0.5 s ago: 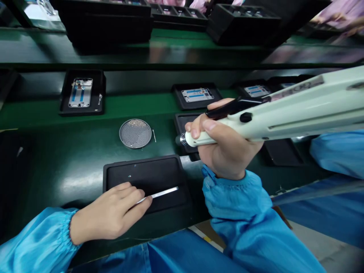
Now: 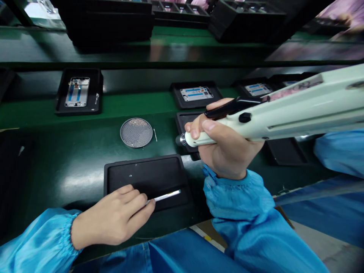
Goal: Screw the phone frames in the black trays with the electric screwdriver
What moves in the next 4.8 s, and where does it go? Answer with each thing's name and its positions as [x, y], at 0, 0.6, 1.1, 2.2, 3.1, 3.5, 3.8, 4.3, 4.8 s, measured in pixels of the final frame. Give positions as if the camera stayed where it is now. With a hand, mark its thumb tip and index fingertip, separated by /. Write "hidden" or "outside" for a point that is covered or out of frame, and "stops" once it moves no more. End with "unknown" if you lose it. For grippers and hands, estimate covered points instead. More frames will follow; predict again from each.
pale green electric screwdriver: [284, 112] [283, 113] [286, 111] [296, 111] [290, 110] [288, 110] [276, 107] [349, 103] [329, 103]
silver phone frame with blue strips: [155, 199] [156, 201] [155, 200] [154, 200] [123, 163] [124, 94] [118, 95] stops
black rectangular tray: [147, 186] [147, 186] [147, 186] [147, 186] [132, 167] [127, 95] [119, 97] stops
silver phone frame with blue strips: [196, 93] [196, 93] [196, 93] [196, 93] [196, 93] [196, 93] [180, 87] [173, 71] [141, 175]
black rectangular tray: [196, 95] [196, 95] [196, 95] [196, 95] [196, 95] [196, 95] [181, 91] [178, 77] [146, 184]
left hand: [142, 210]/[154, 203] [142, 212]/[154, 205] [142, 211]/[154, 205] [146, 208]/[163, 198] [102, 152]/[104, 150] [118, 93]/[112, 88] [152, 108]/[149, 101] [153, 114]/[151, 109] [128, 217]/[126, 215]

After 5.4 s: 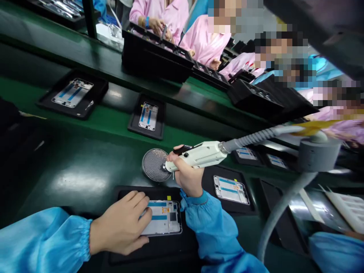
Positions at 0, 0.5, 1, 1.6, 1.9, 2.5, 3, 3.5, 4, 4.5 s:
pale green electric screwdriver: [199, 156] [196, 158] [195, 157] [229, 164] [347, 212] [215, 200] [209, 201] [209, 204] [291, 207] [310, 201]
silver phone frame with blue strips: [156, 218] [156, 218] [156, 218] [156, 218] [156, 218] [156, 218] [156, 218] [156, 218] [163, 223] [173, 253]
left hand: [148, 236]/[149, 210] [151, 240]/[151, 211] [152, 240]/[151, 211] [152, 240]/[151, 210] [153, 239]/[155, 211] [152, 239]/[155, 215] [153, 240]/[155, 217] [155, 239]/[155, 215] [154, 230]/[159, 219] [157, 261]/[171, 255]
right hand: [172, 153]/[176, 149] [170, 156]/[173, 152] [170, 156]/[174, 152] [191, 159]/[197, 152] [283, 192]/[290, 176] [178, 194]/[182, 186] [172, 194]/[177, 186] [171, 196]/[175, 191] [223, 182]/[231, 176] [240, 178]/[251, 174]

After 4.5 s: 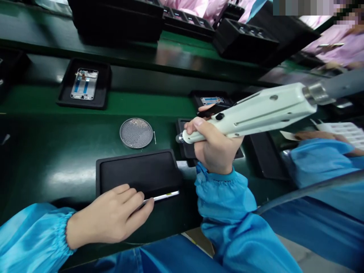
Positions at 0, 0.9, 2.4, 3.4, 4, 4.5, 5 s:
pale green electric screwdriver: [250, 115] [250, 114] [247, 115] [245, 115] [294, 110] [268, 115] [250, 112]
silver phone frame with blue strips: [154, 199] [153, 198] [151, 190] [146, 183] [130, 169] [135, 83] [130, 88]
black rectangular tray: [139, 180] [139, 180] [139, 180] [139, 180] [134, 178] [137, 86] [130, 91]
silver phone frame with blue strips: [212, 101] [212, 101] [212, 101] [212, 101] [212, 101] [212, 101] [206, 92]
left hand: [139, 207]/[152, 200] [140, 205]/[158, 198] [144, 196]/[155, 191] [139, 179]/[144, 177] [114, 148]/[116, 151] [127, 88]/[122, 82] [178, 106]/[176, 99]
right hand: [194, 117]/[205, 111] [194, 119]/[201, 111] [194, 118]/[198, 110] [194, 117]/[199, 109] [235, 103]/[243, 107] [230, 103]/[236, 99] [227, 103]/[228, 100]

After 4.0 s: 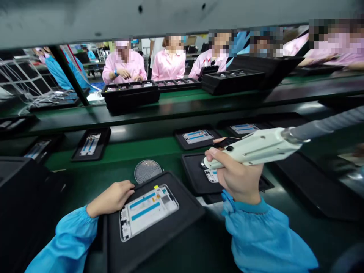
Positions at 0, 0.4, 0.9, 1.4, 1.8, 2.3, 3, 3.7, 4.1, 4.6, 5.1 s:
pale green electric screwdriver: [253, 149] [247, 151] [231, 150] [240, 146] [302, 149] [204, 158] [171, 153] [194, 148] [196, 160] [172, 183] [172, 187]
silver phone frame with blue strips: [149, 211] [148, 132] [143, 136] stops
black rectangular tray: [152, 221] [149, 134] [143, 138] stops
silver phone frame with blue strips: [197, 136] [197, 136] [200, 134] [177, 163] [153, 194] [153, 225] [155, 222] stops
black rectangular tray: [198, 138] [198, 138] [200, 137] [182, 167] [162, 200] [157, 234] [157, 227] stops
left hand: [133, 188]/[135, 191] [141, 138]/[138, 135] [184, 145]/[180, 139] unknown
right hand: [210, 148]/[219, 149] [211, 146]/[218, 141] [206, 147]/[211, 142] [209, 145]/[217, 149] [236, 145]/[246, 140] [178, 161]/[185, 154] [156, 158]/[160, 153] [174, 152]/[179, 144] [178, 165]/[181, 157] [153, 190]/[155, 183] [153, 193]/[155, 189]

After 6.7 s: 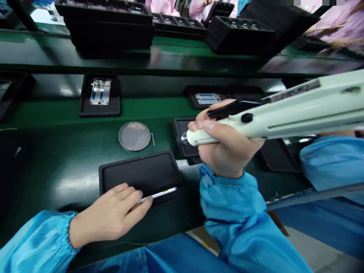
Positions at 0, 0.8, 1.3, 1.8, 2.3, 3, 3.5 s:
pale green electric screwdriver: [284, 114] [283, 111] [279, 111] [290, 108] [283, 112] [289, 113] hidden
silver phone frame with blue strips: [151, 196] [151, 196] [151, 195] [151, 195] [150, 193] [138, 177] [116, 127]
black rectangular tray: [142, 182] [142, 182] [142, 182] [142, 182] [142, 182] [142, 185] [124, 130]
left hand: [136, 204]/[149, 199] [136, 204]/[149, 198] [136, 203]/[151, 197] [137, 200]/[155, 194] [139, 199]/[159, 191] [127, 161]/[127, 163] [105, 121]/[104, 122]
right hand: [206, 122]/[219, 113] [202, 121]/[213, 114] [200, 123]/[209, 113] [202, 122]/[210, 111] [201, 118]/[201, 109] [212, 114]/[225, 104] unknown

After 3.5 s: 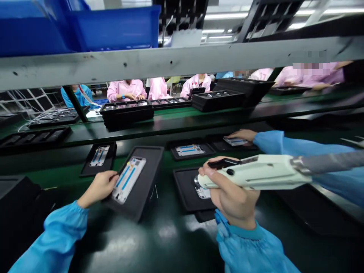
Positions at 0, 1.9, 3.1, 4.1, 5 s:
pale green electric screwdriver: hidden [201, 170] [164, 167] [190, 174] [151, 203]
silver phone frame with blue strips: [129, 180] [125, 155] stops
black rectangular tray: [135, 182] [127, 155] stops
silver phone frame with blue strips: [189, 150] outside [124, 236] stops
black rectangular tray: [191, 149] outside [147, 265] stops
left hand: [120, 176]/[119, 176] outside outside/[144, 268] [148, 271]/[144, 247] [149, 272]/[147, 239]

